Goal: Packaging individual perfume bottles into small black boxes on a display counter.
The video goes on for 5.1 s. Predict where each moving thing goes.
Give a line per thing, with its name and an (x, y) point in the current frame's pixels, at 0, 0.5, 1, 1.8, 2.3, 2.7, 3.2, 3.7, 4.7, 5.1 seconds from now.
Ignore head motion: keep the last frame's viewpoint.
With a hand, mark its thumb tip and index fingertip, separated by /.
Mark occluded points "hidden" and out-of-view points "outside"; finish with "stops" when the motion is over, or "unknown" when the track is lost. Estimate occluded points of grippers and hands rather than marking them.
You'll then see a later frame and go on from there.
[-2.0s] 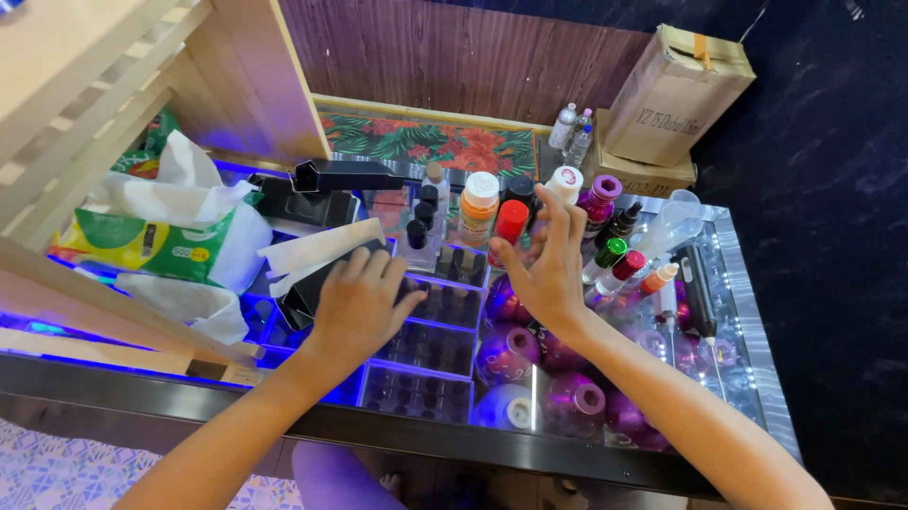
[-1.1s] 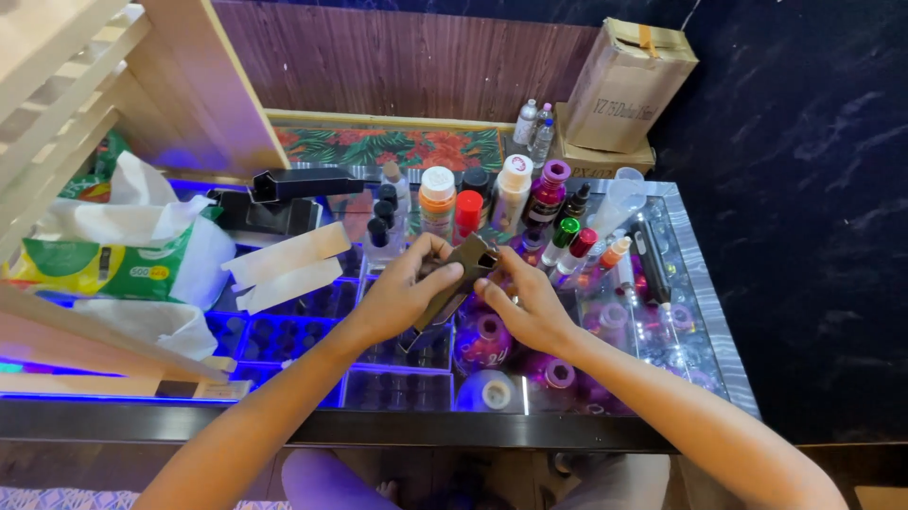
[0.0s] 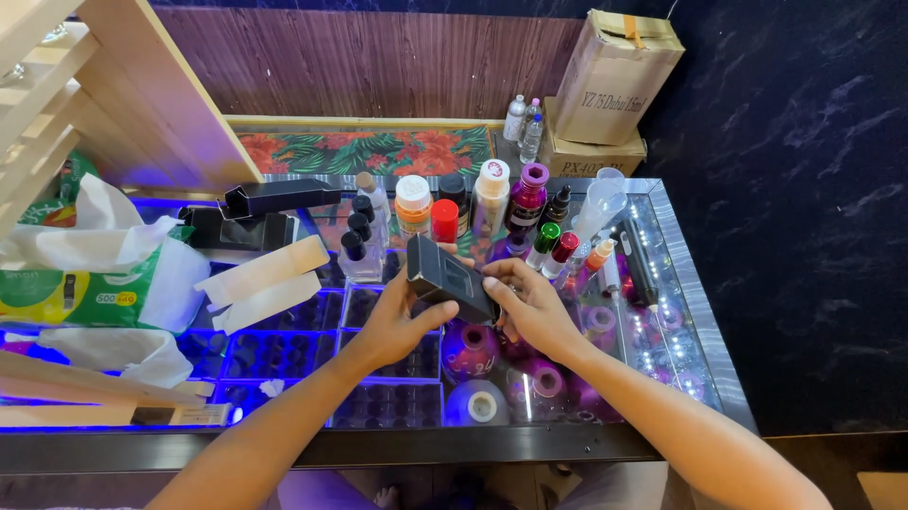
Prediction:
small black perfume box: (450, 279) (451, 288) (458, 293) (456, 293) (450, 294) (448, 282) (451, 295) (444, 294) (344, 312) (337, 313)
left hand: (462, 304)/(456, 251) (468, 320)/(458, 244) (467, 319)/(469, 256) (466, 309)/(467, 256) (469, 311)/(466, 252) (453, 303)/(414, 255) (449, 327)/(438, 274) (439, 330)/(435, 273) (351, 339)/(342, 288) (350, 337)/(343, 284)
right hand: (490, 283)/(485, 270) (496, 293)/(486, 259) (495, 288)/(499, 258) (483, 285)/(488, 274) (472, 307)/(475, 279) (468, 316)/(473, 263) (470, 313)/(468, 282) (477, 324)/(470, 269) (382, 281)/(371, 246) (362, 280)/(363, 255)

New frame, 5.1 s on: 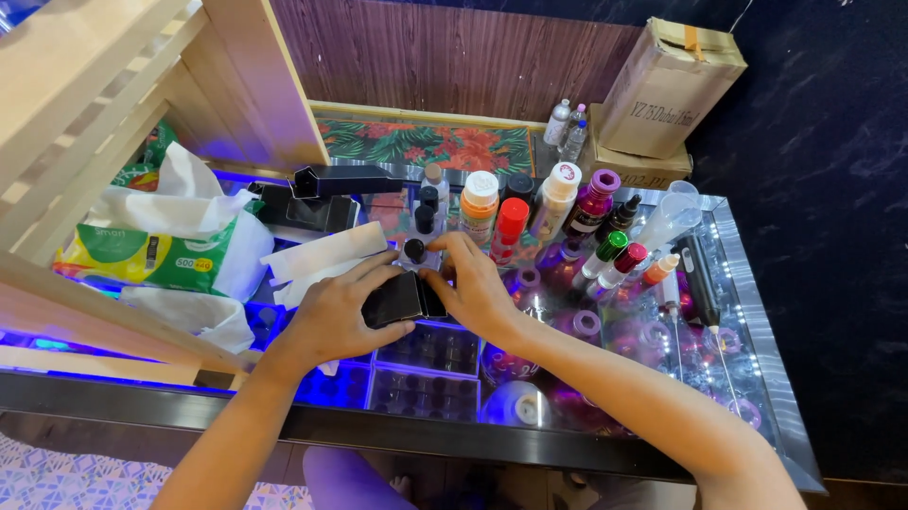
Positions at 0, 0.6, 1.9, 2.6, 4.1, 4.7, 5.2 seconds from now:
small black perfume box: (399, 299) (463, 294) (541, 290) (539, 300) (528, 302) (536, 301) (530, 296)
clear glass perfume bottle with black cap: (416, 256) (525, 265) (552, 281) hidden hidden hidden hidden
left hand: (410, 324)/(406, 272) (474, 318)/(464, 264) (545, 321)/(542, 276) (537, 325)/(530, 278) (536, 318)/(532, 273) (535, 316)/(534, 263) (534, 314)/(531, 274)
right hand: (424, 270)/(429, 245) (545, 267)/(534, 259) (604, 291)/(596, 243) (579, 284)/(586, 247) (562, 293)/(562, 281) (585, 284)/(571, 275) (557, 298)/(559, 287)

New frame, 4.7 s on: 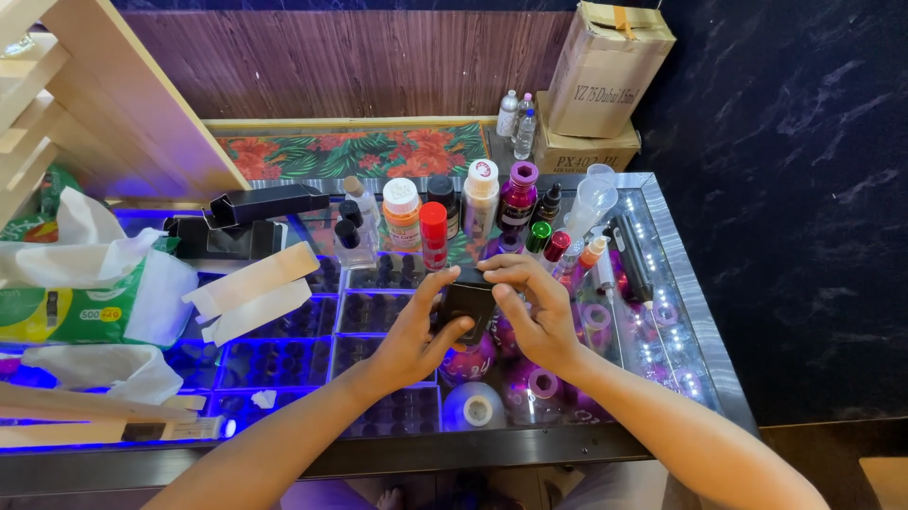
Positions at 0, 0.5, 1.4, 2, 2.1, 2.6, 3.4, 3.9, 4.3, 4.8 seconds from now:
small black perfume box: (465, 305) (459, 300) (472, 246) (459, 234) (460, 234) (468, 229) stops
tall spray bottle with bright red cap: (433, 234) (433, 234) (433, 234) (431, 236) (432, 236) (431, 238) (539, 245) (546, 231) stops
left hand: (464, 320)/(456, 267) (464, 318)/(455, 278) (455, 271)/(470, 231) (451, 278)/(416, 265) (452, 276)/(415, 266) (448, 270)/(419, 249) (541, 270)/(528, 249) (546, 261)/(531, 237) (506, 287)/(496, 275) (325, 248)/(313, 248)
right hand: (501, 284)/(488, 276) (476, 301)/(476, 290) (476, 259)/(475, 223) (469, 236)/(462, 204) (471, 246)/(467, 206) (515, 244)/(530, 217) (557, 256)/(574, 229) (547, 254)/(574, 224) (505, 279)/(525, 245) (346, 301)/(346, 284)

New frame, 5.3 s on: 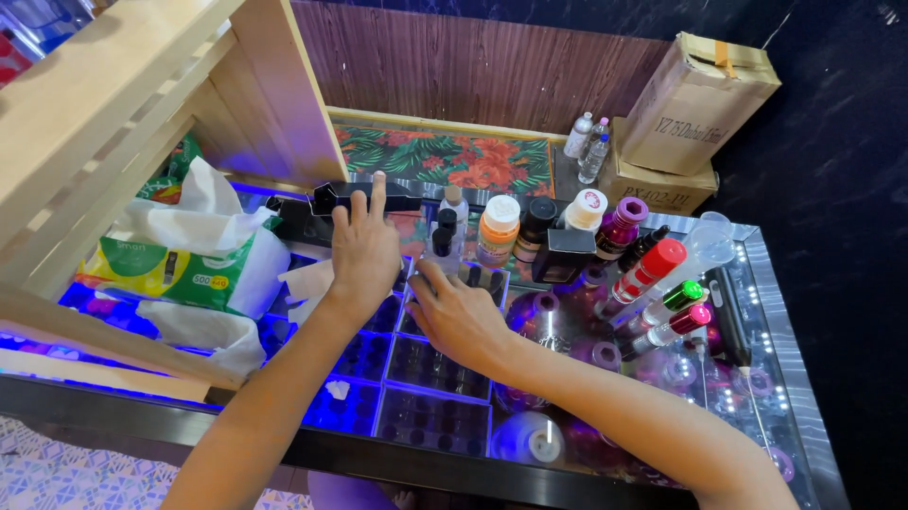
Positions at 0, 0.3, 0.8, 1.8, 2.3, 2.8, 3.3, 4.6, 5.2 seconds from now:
small black perfume box: (355, 200) (358, 202) (426, 293) (531, 331) (533, 329) (531, 339) (531, 339) (537, 324) (540, 323)
left hand: (392, 232)/(383, 222) (382, 232)/(374, 228) (421, 291)/(399, 305) (541, 300)/(535, 279) (541, 303)/(548, 267) (539, 303)/(547, 276) (518, 279)/(526, 292) (548, 315)/(548, 276) (545, 313)/(564, 278)
right hand: (415, 302)/(415, 280) (419, 307)/(420, 283) (446, 330)/(455, 303) (568, 316)/(575, 314) (571, 315)/(576, 276) (572, 312)/(561, 290) (582, 314)/(581, 269) (576, 319)/(574, 304) (582, 311)/(571, 304)

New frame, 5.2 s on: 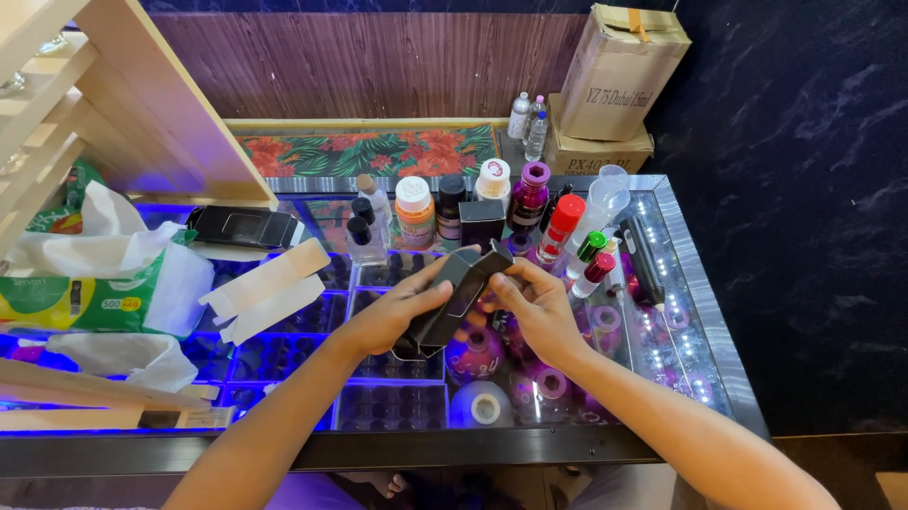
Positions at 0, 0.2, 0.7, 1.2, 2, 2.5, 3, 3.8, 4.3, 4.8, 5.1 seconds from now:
small black perfume box: (454, 295) (463, 288) (463, 287) (462, 289) (446, 269) (461, 289) (458, 288) (455, 283) (453, 282) (454, 281) (454, 294)
left hand: (453, 283)/(473, 249) (474, 315)/(480, 257) (471, 309)/(474, 251) (473, 309)/(475, 252) (441, 278)/(410, 243) (459, 316)/(455, 260) (465, 320)/(455, 264) (462, 310)/(452, 257) (464, 305)/(449, 258) (464, 306)/(453, 256) (466, 319)/(462, 268)
right hand: (500, 278)/(489, 274) (506, 280)/(486, 256) (499, 282)/(491, 259) (492, 287)/(493, 271) (461, 321)/(483, 255) (491, 311)/(476, 267) (490, 307)/(470, 283) (488, 299)/(475, 275) (477, 296)/(479, 284) (477, 299)/(476, 295) (488, 281)/(480, 262)

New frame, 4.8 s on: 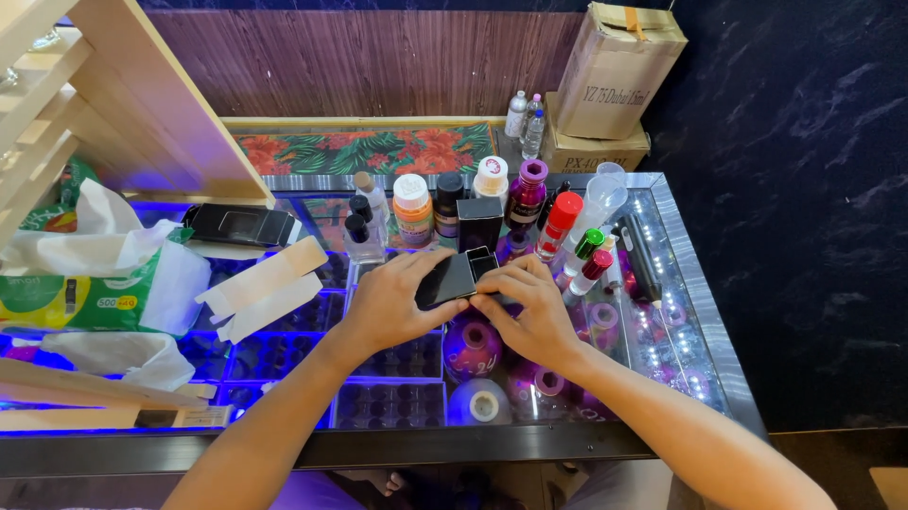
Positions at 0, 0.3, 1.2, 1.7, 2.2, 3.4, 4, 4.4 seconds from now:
small black perfume box: (453, 279) (453, 292) (458, 305) (376, 305) (347, 293) (439, 276) (465, 263) (467, 262)
clear glass perfume bottle with black cap: (362, 239) (362, 239) (362, 239) (362, 239) (358, 240) (482, 243) stops
left hand: (463, 304)/(452, 254) (465, 317)/(461, 266) (471, 331)/(466, 281) (379, 332)/(378, 275) (356, 321)/(350, 273) (461, 311)/(440, 234) (483, 284)/(476, 251) (482, 281)/(474, 256)
right hand: (476, 297)/(475, 293) (487, 279)/(479, 260) (487, 284)/(478, 279) (444, 285)/(435, 257) (373, 257)/(367, 224) (499, 249)/(497, 236) (500, 259)/(503, 228) (497, 258)/(498, 229)

